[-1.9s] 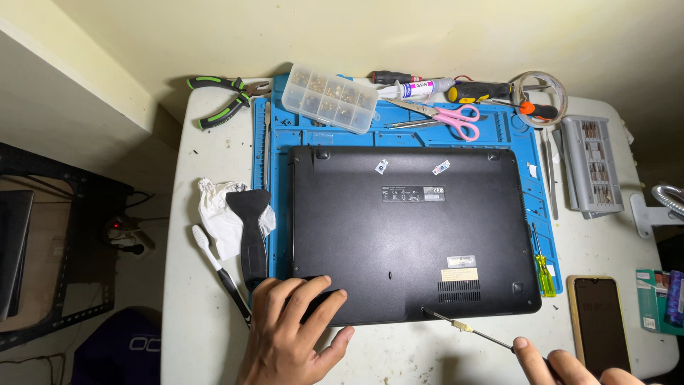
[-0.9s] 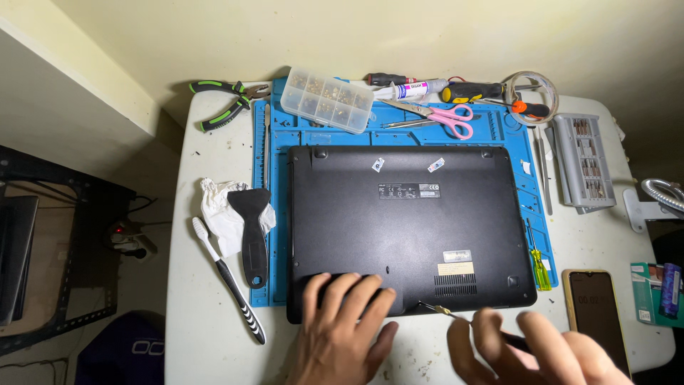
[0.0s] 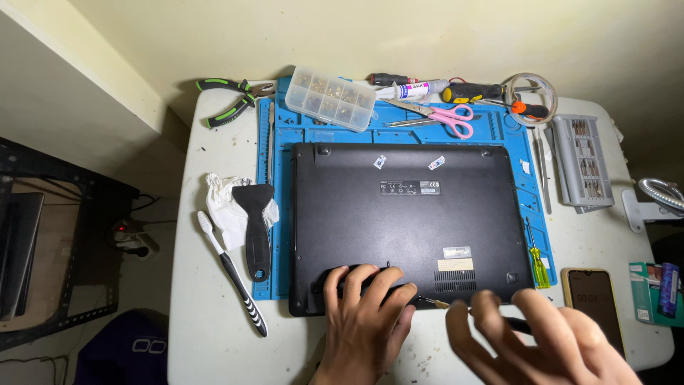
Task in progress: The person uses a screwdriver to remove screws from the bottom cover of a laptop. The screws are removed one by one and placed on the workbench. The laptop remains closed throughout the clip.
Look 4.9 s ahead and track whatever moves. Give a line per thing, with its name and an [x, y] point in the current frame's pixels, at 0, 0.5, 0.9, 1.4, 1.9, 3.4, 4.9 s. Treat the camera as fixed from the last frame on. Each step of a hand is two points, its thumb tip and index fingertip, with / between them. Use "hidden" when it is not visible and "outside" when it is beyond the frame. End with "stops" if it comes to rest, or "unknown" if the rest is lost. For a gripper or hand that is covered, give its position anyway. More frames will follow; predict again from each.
long black-handled screwdriver with taped shaft: [468, 310] [467, 307] [545, 302] [597, 316] [596, 312] [594, 314] [593, 307]
left hand: [407, 306]/[410, 289] [407, 302]/[411, 290] [407, 299]/[415, 296] [414, 297]/[416, 304] stops
right hand: [504, 322]/[469, 304] [518, 321]/[492, 309] [589, 315]/[571, 299] [626, 321]/[628, 322] [647, 327]/[622, 311] [665, 334]/[632, 324] [614, 306]/[644, 320]

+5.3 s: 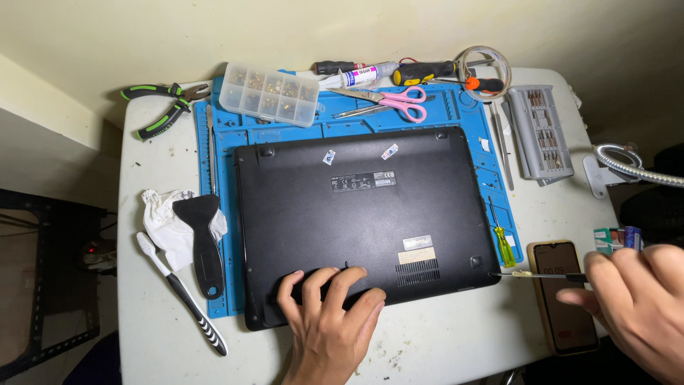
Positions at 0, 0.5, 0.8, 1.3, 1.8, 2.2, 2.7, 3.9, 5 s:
right hand: [557, 292]/[600, 260] [595, 275]/[576, 269] [609, 278]/[570, 264] [645, 270]/[584, 273] [644, 279]/[587, 269] [574, 280]/[601, 287] [563, 281]/[600, 285] [649, 281]/[597, 277] [640, 294]/[582, 286]

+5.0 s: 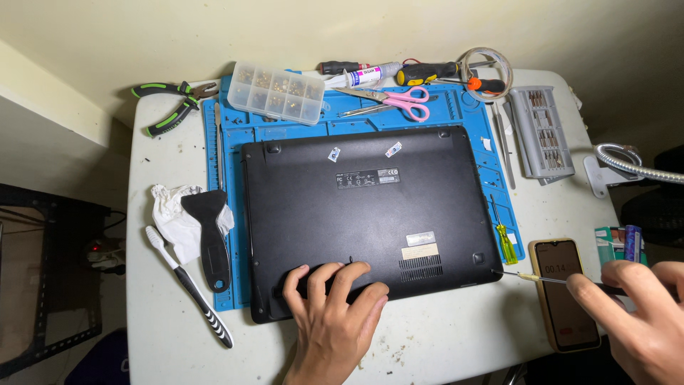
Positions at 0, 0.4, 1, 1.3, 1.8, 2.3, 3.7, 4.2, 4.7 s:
long black-handled screwdriver with taped shaft: [556, 280] [549, 280] [567, 285] [529, 312] [450, 330] [434, 338] [415, 300] [428, 299] [550, 253]
left hand: [380, 290]/[378, 295] [381, 291]/[378, 296] [380, 291]/[380, 296] [415, 332]/[402, 295] [375, 343]/[380, 322] [403, 358]/[391, 316] [360, 302]/[372, 293] [366, 297]/[372, 295] [377, 297]/[384, 277]
right hand: [639, 290]/[582, 283] [597, 279]/[572, 279] [630, 285]/[601, 277] [565, 306]/[564, 304] [477, 323]/[476, 318] [472, 315]/[458, 327] [460, 325]/[435, 301] [488, 307]/[469, 301] [574, 250]/[588, 260]

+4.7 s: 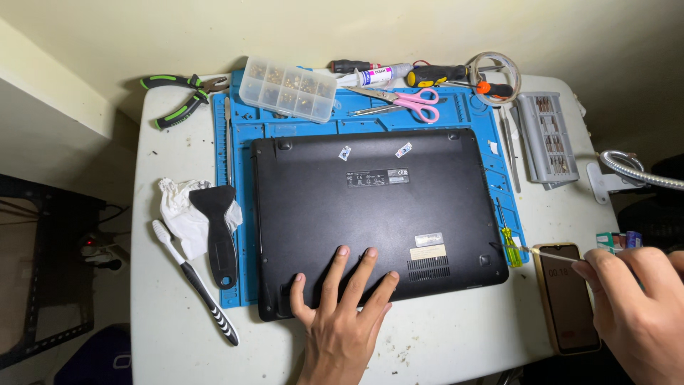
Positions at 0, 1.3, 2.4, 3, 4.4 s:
long black-handled screwdriver with taped shaft: [558, 257] [553, 232] [544, 220] [548, 220] [547, 224]
left hand: [386, 297]/[395, 277] [384, 292]/[401, 286] [377, 294]/[401, 286] [377, 294]/[402, 286] [491, 292]/[490, 213]
right hand: [583, 254]/[595, 264] [618, 232]/[575, 237] [564, 212]/[570, 193] [541, 226]/[605, 222] [548, 227]/[609, 249]

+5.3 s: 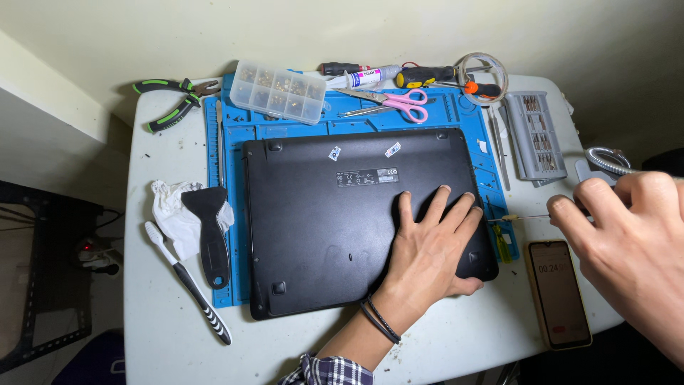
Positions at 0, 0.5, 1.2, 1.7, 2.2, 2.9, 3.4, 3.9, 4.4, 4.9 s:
long black-handled screwdriver with taped shaft: [537, 216] [552, 227] [569, 254] [560, 244] [546, 236] [531, 223] [551, 228] [564, 236] [543, 230] [534, 224]
left hand: [480, 284]/[476, 212] [475, 227]/[480, 222] [476, 209]/[480, 223] [462, 211]/[468, 220] [468, 221]/[476, 217] [470, 222]/[476, 218] [479, 225]/[482, 223] [477, 215]/[475, 224] [474, 228]/[481, 218] [473, 227]/[481, 218]
right hand: [613, 205]/[582, 221] [577, 213]/[589, 230] [600, 261]/[610, 254] [586, 246]/[594, 248] [578, 231]/[580, 245] [542, 206]/[580, 240] [580, 215]/[591, 230] [595, 228]/[606, 240] [568, 219]/[590, 242] [614, 223]/[576, 230]

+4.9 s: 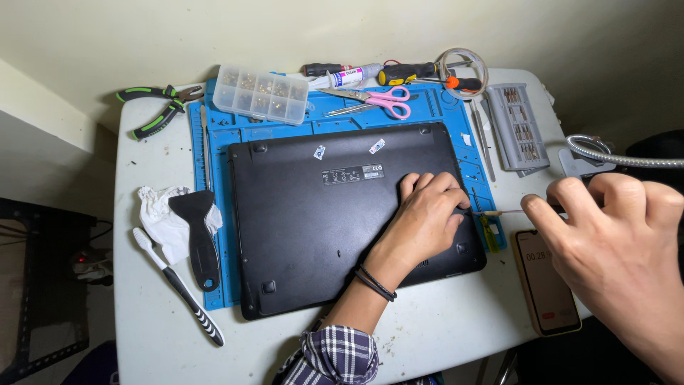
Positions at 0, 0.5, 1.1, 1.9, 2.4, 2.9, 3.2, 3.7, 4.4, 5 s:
long black-handled screwdriver with taped shaft: [515, 212] [522, 211] [551, 222] [514, 220] [443, 168] [424, 148] [424, 144] [401, 124] [394, 120] [396, 120]
left hand: [459, 219]/[467, 210] [460, 219]/[470, 210] [458, 207]/[462, 214] [458, 248]/[461, 212] [385, 298]/[371, 253] [323, 305]/[316, 265] stops
right hand: [590, 207]/[554, 216] [597, 218]/[552, 206] [592, 215]/[581, 222] [546, 219]/[545, 216] [472, 164]/[474, 153] [490, 141]/[451, 141] [493, 140]/[452, 136] [431, 85]/[441, 107] [398, 92]/[422, 101] [393, 94]/[426, 106]

